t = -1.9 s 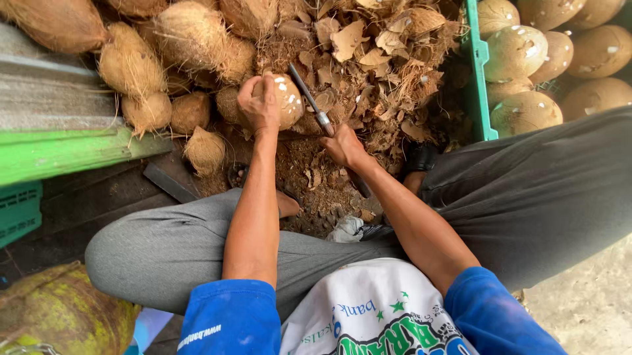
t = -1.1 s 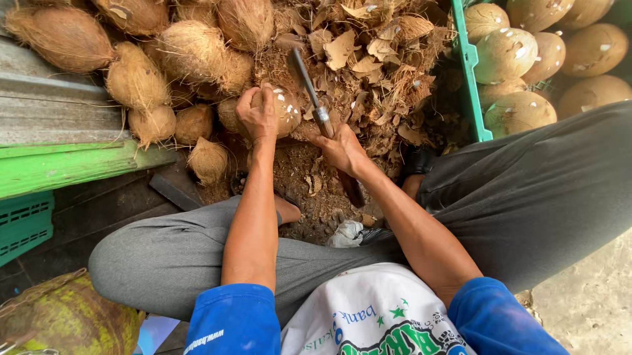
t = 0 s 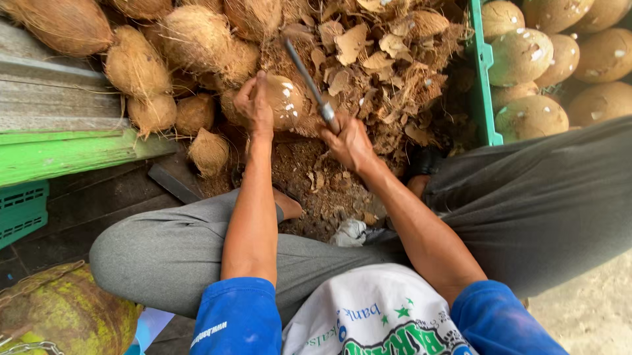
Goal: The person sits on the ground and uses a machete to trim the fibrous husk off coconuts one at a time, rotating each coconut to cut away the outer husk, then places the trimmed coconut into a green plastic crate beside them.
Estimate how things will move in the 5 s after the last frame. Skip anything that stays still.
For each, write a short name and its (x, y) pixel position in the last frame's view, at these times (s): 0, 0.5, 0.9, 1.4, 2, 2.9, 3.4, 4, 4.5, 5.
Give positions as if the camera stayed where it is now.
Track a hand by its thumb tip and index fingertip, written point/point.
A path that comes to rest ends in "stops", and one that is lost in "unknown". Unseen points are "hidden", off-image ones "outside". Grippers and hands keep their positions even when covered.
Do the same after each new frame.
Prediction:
machete with wooden handle: (327, 112) (328, 118) (332, 103) (325, 115) (319, 115) (323, 144) (326, 173) (354, 124) (404, 30) (478, 60)
smooth peeled coconut with white spots: (278, 103) (275, 104) (279, 103) (252, 112) (289, 69) hidden hidden hidden hidden hidden
brown fibrous coconut: hidden hidden hidden hidden hidden outside outside outside (290, 95) (296, 95)
left hand: (262, 72)/(269, 84) (263, 77)/(272, 80) (275, 82)/(254, 77) (239, 112)/(231, 92) (275, 69)/(269, 52) outside unknown
right hand: (323, 126)/(331, 137) (331, 131)/(329, 141) (326, 122)/(334, 133) (326, 134)/(329, 142) (320, 136)/(325, 143) (317, 158)/(331, 163) (317, 176)/(329, 183) (345, 137)/(362, 154) (399, 44)/(404, 54) (482, 68)/(504, 60)

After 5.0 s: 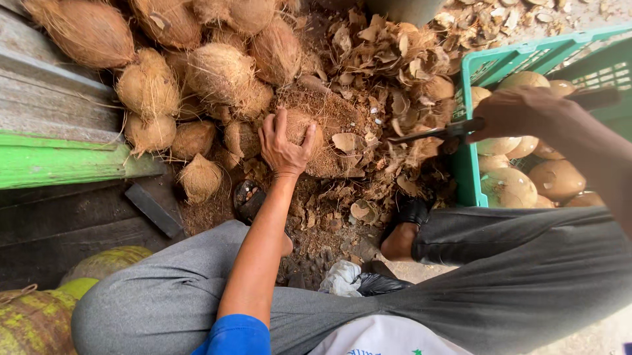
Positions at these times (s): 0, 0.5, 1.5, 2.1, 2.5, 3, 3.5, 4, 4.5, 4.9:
machete with wooden handle: (459, 129) (429, 56) (466, 105) (399, 128) (361, 156) (362, 153) (351, 159) (361, 141) (348, 158) (344, 157)
brown fibrous coconut: (297, 135) (303, 138) (297, 133) (312, 131) (316, 133) (313, 132) (307, 133) (305, 129) (304, 128) (294, 123)
left hand: (312, 124)/(285, 108) (315, 127)/(292, 112) (314, 132)/(280, 108) (305, 106)/(301, 100) (307, 106)/(306, 116) (306, 111)/(302, 117) (295, 107)/(290, 110) (313, 126)/(302, 95) (321, 134)/(293, 93) (298, 117)/(270, 94)
right hand: (463, 136)/(480, 133) (430, 74)/(446, 86) (447, 118)/(454, 131) (389, 141)/(397, 144) (357, 166)/(356, 175) (353, 166)/(353, 173) (345, 173)/(345, 179) (350, 158)/(352, 166) (345, 172)/(343, 181) (338, 174)/(345, 185)

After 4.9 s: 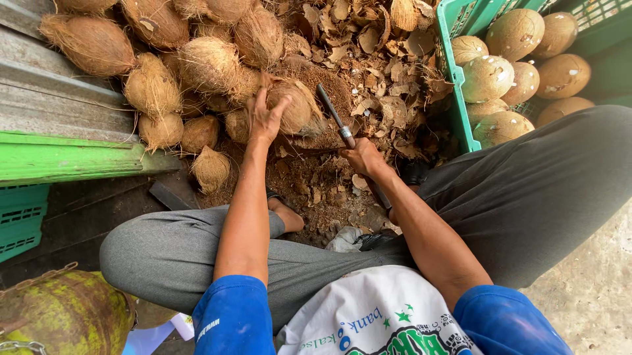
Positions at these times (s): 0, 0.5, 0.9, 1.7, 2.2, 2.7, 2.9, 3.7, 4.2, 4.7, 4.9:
machete with wooden handle: (346, 133) (358, 95) (355, 105) (336, 126) (362, 90) (338, 113) (341, 117) (366, 100) (359, 96) stops
brown fibrous coconut: (291, 106) (297, 105) (304, 105) (297, 115) (285, 115) (287, 114) (288, 114) (289, 120) (287, 121) (284, 117) (293, 115)
left hand: (292, 98)/(266, 83) (294, 91)/(267, 87) (306, 92)/(284, 85) (299, 109)/(280, 95) (282, 96)/(272, 99) (271, 91)/(252, 107) (270, 95)/(255, 110) (274, 108)/(266, 105) (291, 101)/(271, 102) (289, 91)/(273, 99) (308, 101)/(290, 96)
right hand: (342, 151)/(350, 161) (348, 119)/(358, 130) (345, 125)/(354, 137) (332, 149)/(339, 158) (352, 111)/(360, 122) (333, 134)/(343, 147) (327, 138)/(335, 149) (343, 129)/(350, 93) (325, 138)/(318, 129) (330, 182)/(332, 184) (345, 118)/(345, 110)

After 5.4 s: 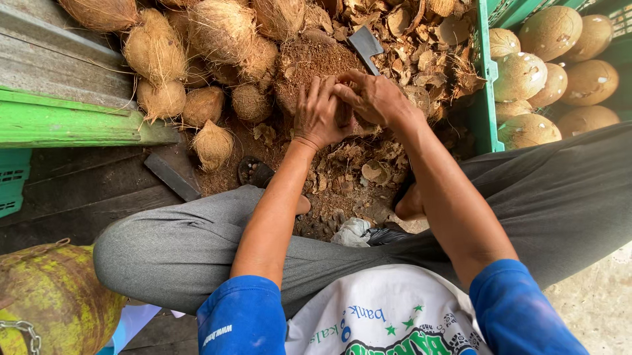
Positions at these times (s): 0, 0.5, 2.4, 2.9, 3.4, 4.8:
machete with wooden handle: (381, 82) (381, 82) (381, 82) (381, 82) (381, 82) (372, 100)
brown fibrous coconut: (331, 110) (341, 111) (308, 118) (309, 119) (315, 110) (310, 94)
left hand: (348, 118)/(340, 86) (358, 122)/(346, 85) (326, 126)/(300, 98) (329, 125)/(302, 96) (338, 104)/(312, 85) (314, 116)/(305, 62)
right hand: (340, 89)/(342, 81) (362, 107)/(363, 109) unknown

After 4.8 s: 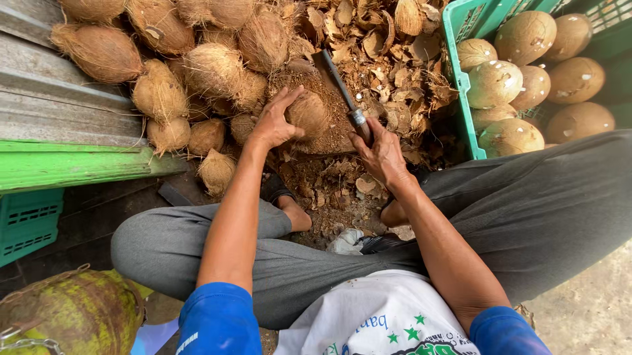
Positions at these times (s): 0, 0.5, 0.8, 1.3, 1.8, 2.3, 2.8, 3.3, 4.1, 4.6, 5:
machete with wooden handle: (357, 117) (351, 122) (352, 124) (364, 118) (364, 128) (349, 130) (367, 118) (351, 131) (361, 127) (360, 112) (349, 136)
left hand: (310, 136)/(297, 87) (307, 104)/(291, 89) (280, 87)/(292, 102) (287, 86)/(298, 98) (291, 89)/(300, 103) (292, 90)/(297, 97) (295, 87)/(304, 101) (298, 85)/(305, 92) (292, 90)/(298, 89) (291, 99)/(297, 102) (282, 97)/(284, 115)
right hand: (353, 136)/(359, 131) (344, 136)/(353, 136) (344, 138)/(355, 149) (350, 138)/(353, 146) (346, 137)/(354, 149) (343, 147)/(350, 158) (352, 131)/(367, 146) (346, 134)/(351, 144) (354, 144)/(362, 151) (346, 127)/(363, 141) (346, 150)/(349, 155)

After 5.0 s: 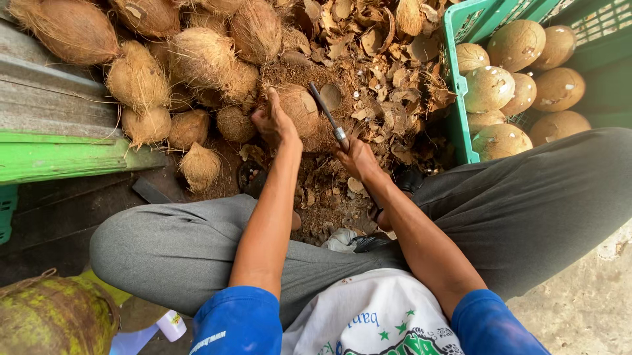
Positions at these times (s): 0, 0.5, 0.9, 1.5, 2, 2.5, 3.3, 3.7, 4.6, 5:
machete with wooden handle: (340, 134) (404, 90) (351, 117) (373, 108) (345, 124) (349, 127) (357, 115) (347, 122) (352, 117) (359, 124)
left hand: (272, 91)/(273, 109) (283, 79)/(286, 86) (276, 72)/(287, 94) (277, 75)/(285, 99) (274, 73)/(284, 95) (281, 75)/(291, 92) (277, 80)/(287, 97) (278, 83)/(288, 97) (282, 87)/(289, 100) (282, 82)/(286, 90)
right hand: (336, 149)/(339, 153) (388, 101)/(394, 113) (340, 131)/(350, 140) (348, 122)/(353, 139) (330, 127)/(340, 143) (337, 135)/(340, 144) (342, 131)/(351, 145) (332, 138)/(345, 149) (342, 128)/(348, 140) (337, 130)/(345, 143)

